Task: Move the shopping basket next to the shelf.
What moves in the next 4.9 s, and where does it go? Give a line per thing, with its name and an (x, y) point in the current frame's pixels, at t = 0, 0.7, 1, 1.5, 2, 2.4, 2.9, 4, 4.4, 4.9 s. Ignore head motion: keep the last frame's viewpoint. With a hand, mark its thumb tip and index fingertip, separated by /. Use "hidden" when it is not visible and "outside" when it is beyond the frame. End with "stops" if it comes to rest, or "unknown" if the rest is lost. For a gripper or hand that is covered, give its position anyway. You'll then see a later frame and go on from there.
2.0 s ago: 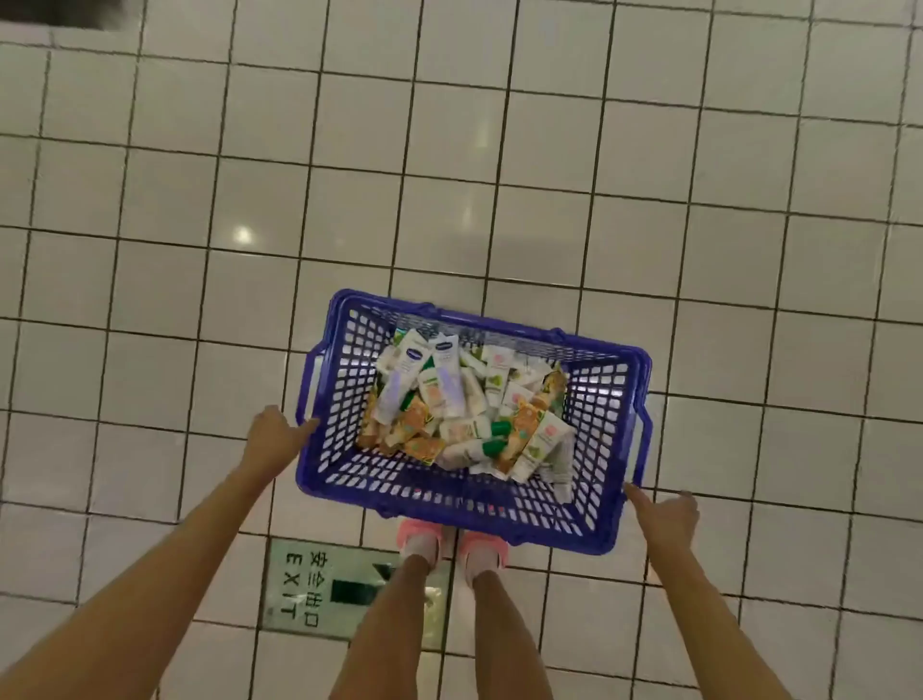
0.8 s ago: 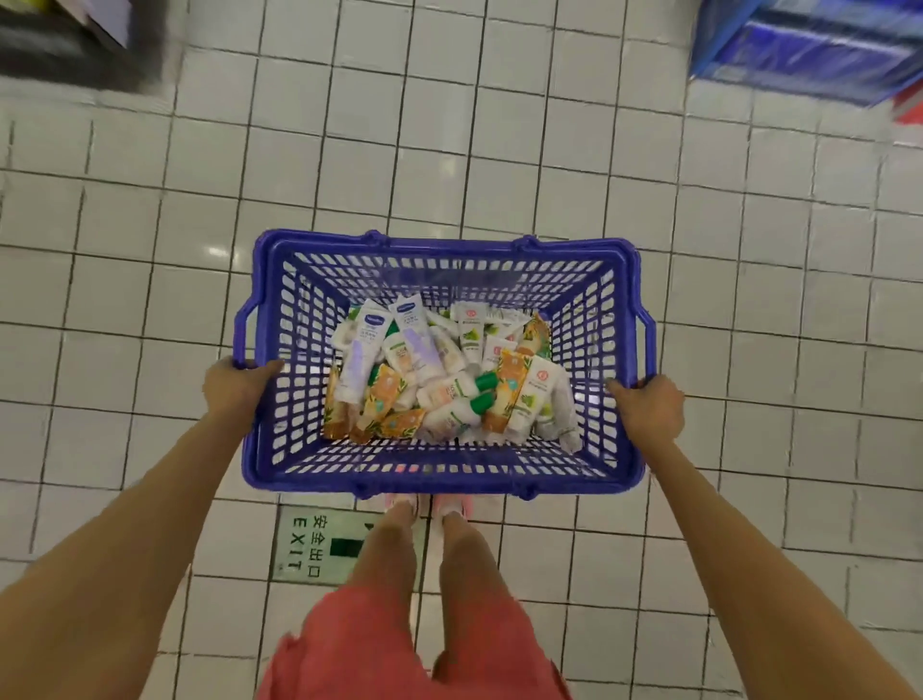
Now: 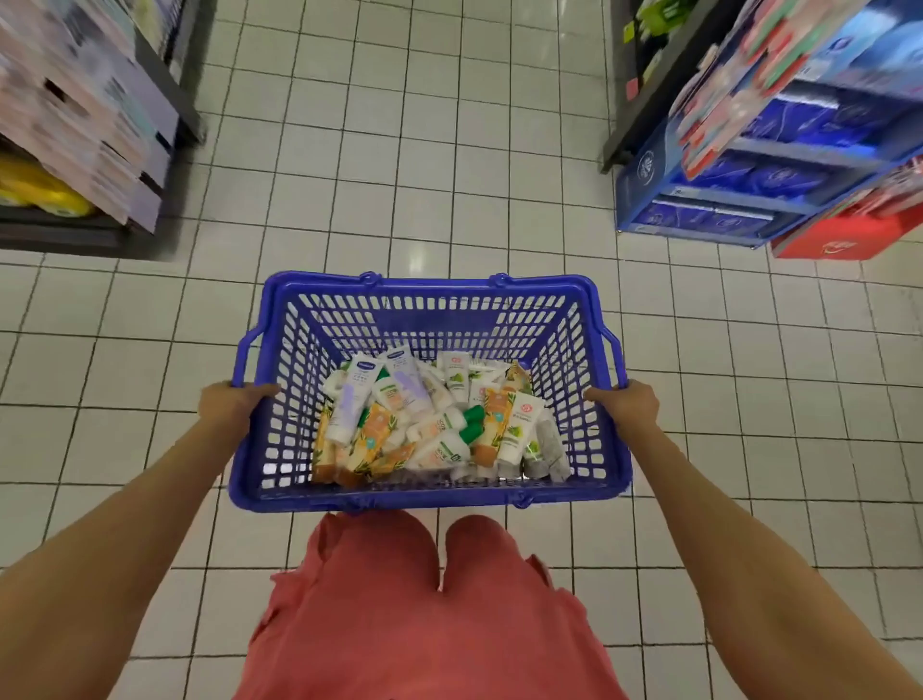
blue shopping basket: (430, 393) (444, 161) (460, 72) outside outside outside outside outside stops
left hand: (283, 384)/(259, 391) (321, 111)/(296, 127) (351, 10)/(326, 28) outside outside outside outside outside outside outside
right hand: (581, 386)/(604, 389) (581, 138)/(593, 145) (586, 51)/(601, 59) outside outside outside outside outside outside outside

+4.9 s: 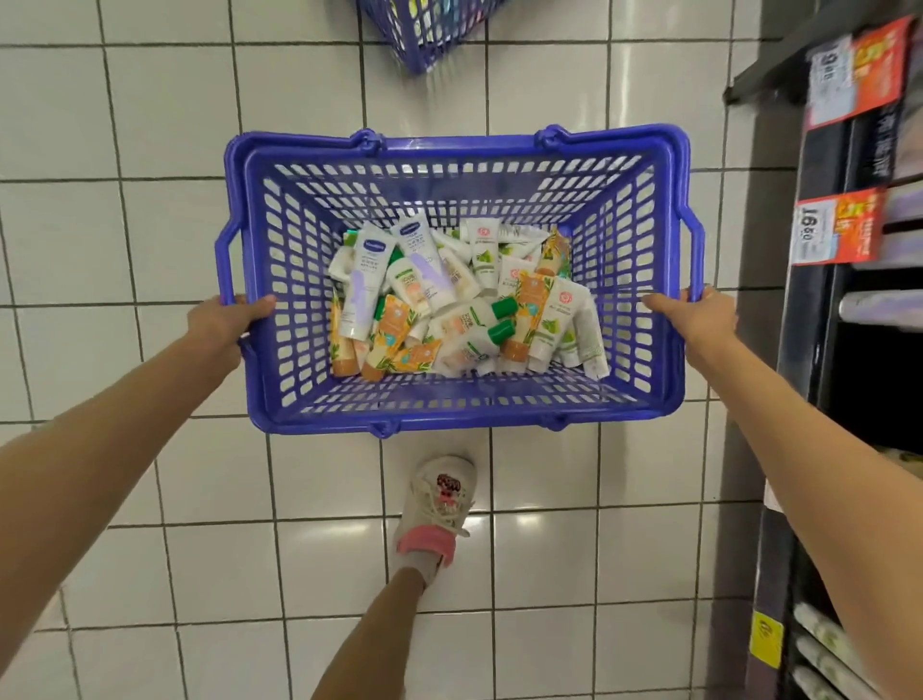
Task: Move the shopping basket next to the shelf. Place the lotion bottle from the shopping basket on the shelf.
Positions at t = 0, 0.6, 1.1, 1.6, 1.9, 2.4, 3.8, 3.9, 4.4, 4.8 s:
blue shopping basket: (460, 280) (463, 255) (441, 255) stops
white lotion bottle with green cap: (473, 346) (473, 346) (473, 346) (488, 310) (471, 309) (689, 312) outside outside outside outside
white lotion bottle with green cap: (467, 318) (467, 318) (467, 318) (474, 292) (466, 288) (544, 250) outside outside outside outside
left hand: (276, 295)/(255, 299) (282, 321)/(235, 283) (451, 349)/(444, 336) (477, 304)/(470, 272) (457, 287)/(459, 268) (551, 219)/(566, 243) outside outside outside outside
right hand: (650, 288)/(677, 289) (674, 301)/(738, 278) (547, 365)/(541, 341) (466, 333)/(482, 327) (449, 322)/(479, 314) (630, 303)/(630, 281) outside outside outside outside

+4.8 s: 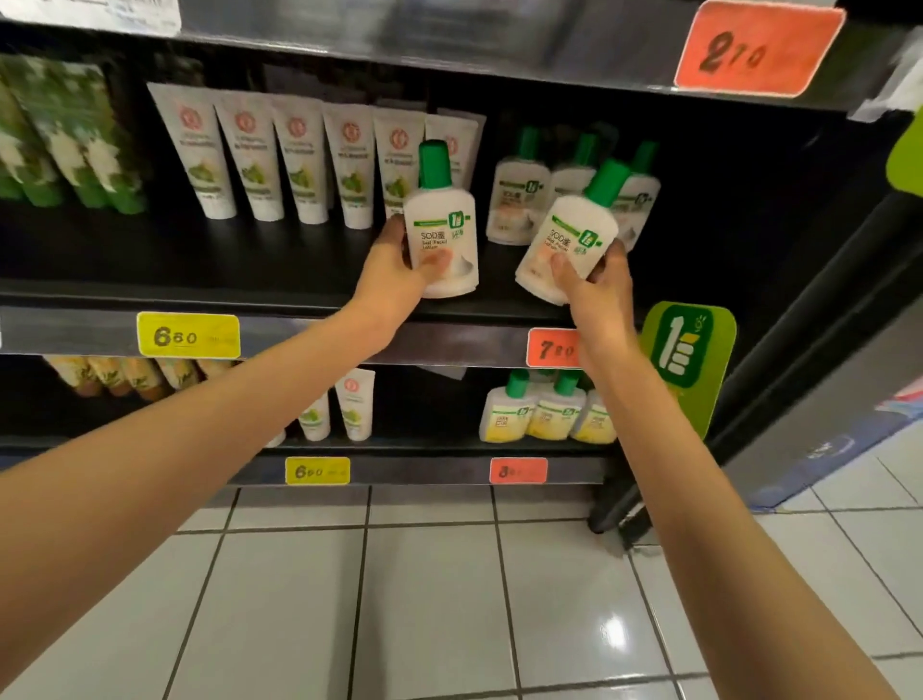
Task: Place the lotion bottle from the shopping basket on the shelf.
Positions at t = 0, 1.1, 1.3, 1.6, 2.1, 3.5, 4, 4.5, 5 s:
white lotion bottle with green cap: (570, 242) (515, 187) stops
white lotion bottle with green cap: (440, 234) (450, 229) (512, 244) (593, 244) (585, 221) hidden hidden hidden hidden
left hand: (447, 257)/(429, 222) (440, 255)/(429, 213) (498, 275)/(490, 244) (526, 271)/(523, 254) (479, 244)/(483, 236) unknown
right hand: (554, 254)/(580, 230) (538, 234)/(564, 223) (517, 268)/(534, 244) (580, 249)/(604, 237) (570, 227)/(594, 222) outside unknown

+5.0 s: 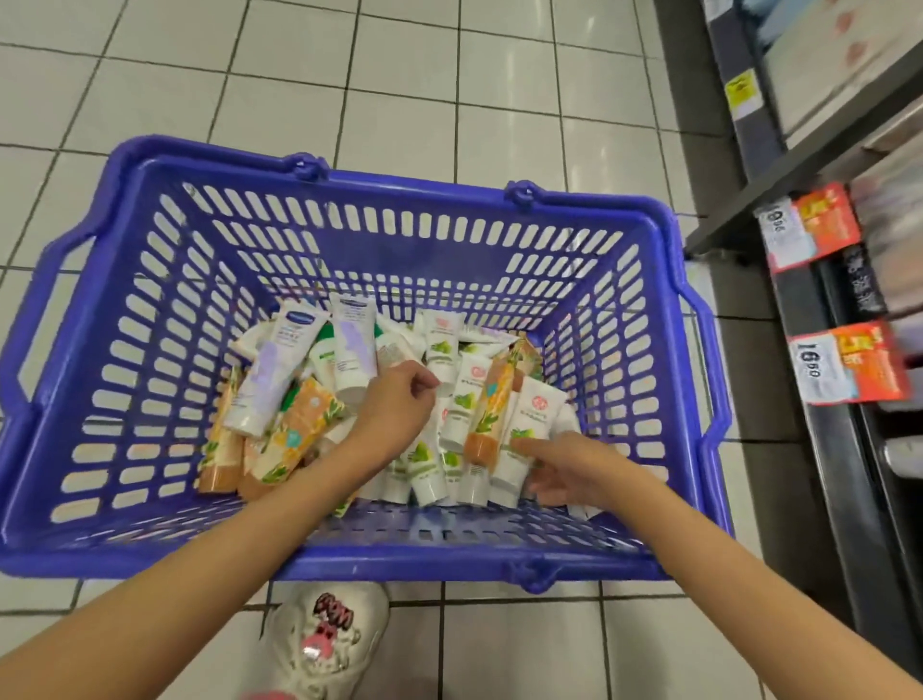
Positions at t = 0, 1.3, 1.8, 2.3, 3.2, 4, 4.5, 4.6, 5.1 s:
white lotion bottle with green cap: (326, 361) (328, 345) (353, 340) outside hidden hidden hidden hidden hidden
white lotion bottle with green cap: (398, 357) (395, 359) (475, 343) outside hidden hidden hidden hidden hidden
left hand: (427, 385)/(438, 382) (336, 341)/(315, 363) (357, 345)/(356, 338) outside unknown
right hand: (508, 448)/(515, 456) (379, 366)/(404, 373) (459, 336)/(461, 341) outside unknown

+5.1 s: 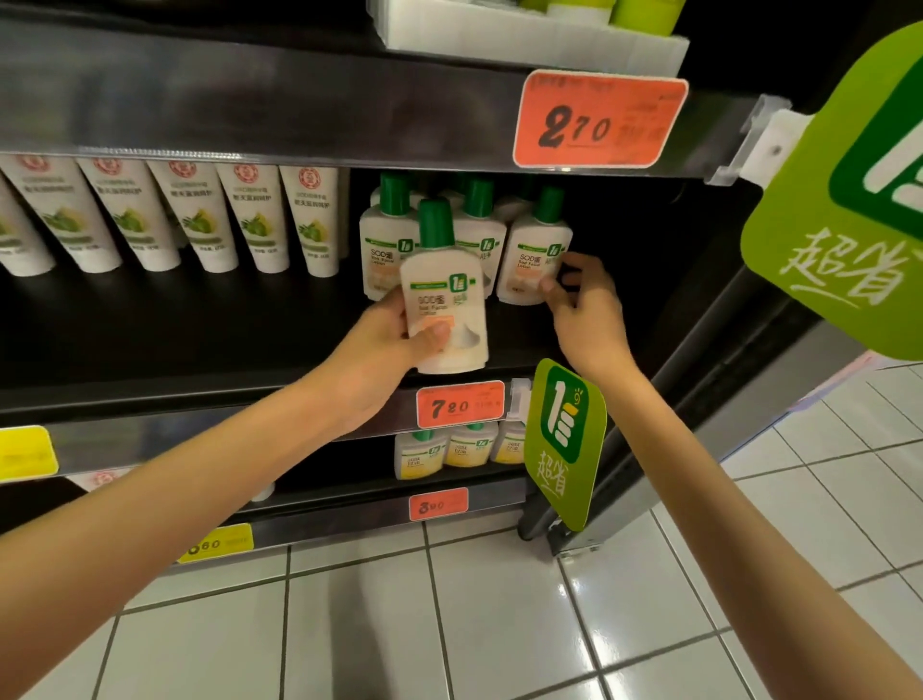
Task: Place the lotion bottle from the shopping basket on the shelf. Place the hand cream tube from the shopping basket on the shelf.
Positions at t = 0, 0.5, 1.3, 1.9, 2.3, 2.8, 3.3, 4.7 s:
white lotion bottle with green cap: (443, 300) (532, 281) (548, 278) (551, 281) (567, 345) hidden hidden hidden
left hand: (450, 327)/(457, 286) (489, 300)/(494, 281) (423, 317)/(442, 301) (412, 358)/(433, 333) outside/(50, 483) unknown
right hand: (550, 274)/(565, 251) (521, 313)/(524, 278) (534, 310)/(550, 278) (551, 297)/(571, 280) (164, 444)/(139, 402) unknown

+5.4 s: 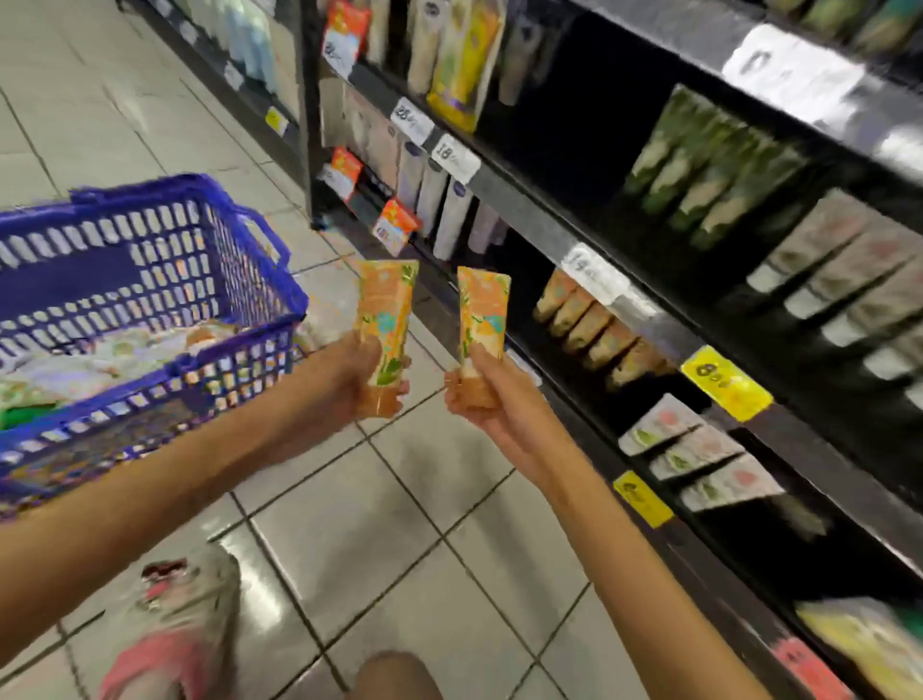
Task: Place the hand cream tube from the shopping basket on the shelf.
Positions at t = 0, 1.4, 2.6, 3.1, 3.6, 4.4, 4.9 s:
orange hand cream tube: (384, 336) (536, 291) (532, 284) hidden hidden hidden hidden
orange hand cream tube: (480, 335) (570, 326) (553, 301) hidden hidden hidden hidden
orange hand cream tube: (36, 458) (36, 458) (36, 458) (36, 458) (36, 458) (21, 387) (54, 290)
orange hand cream tube: (212, 327) (212, 327) (212, 327) (212, 327) (212, 327) (214, 333) (213, 291)
left hand: (379, 338)/(404, 345) (525, 309)/(532, 294) (466, 277)/(467, 261) outside outside/(0, 392) (59, 402)/(61, 389) (74, 292)/(93, 293)
right hand: (469, 346)/(463, 355) (537, 344)/(560, 339) (490, 323)/(497, 315) (160, 277)/(154, 272) (112, 331)/(117, 336) (190, 306)/(201, 316) (172, 288)/(181, 287)

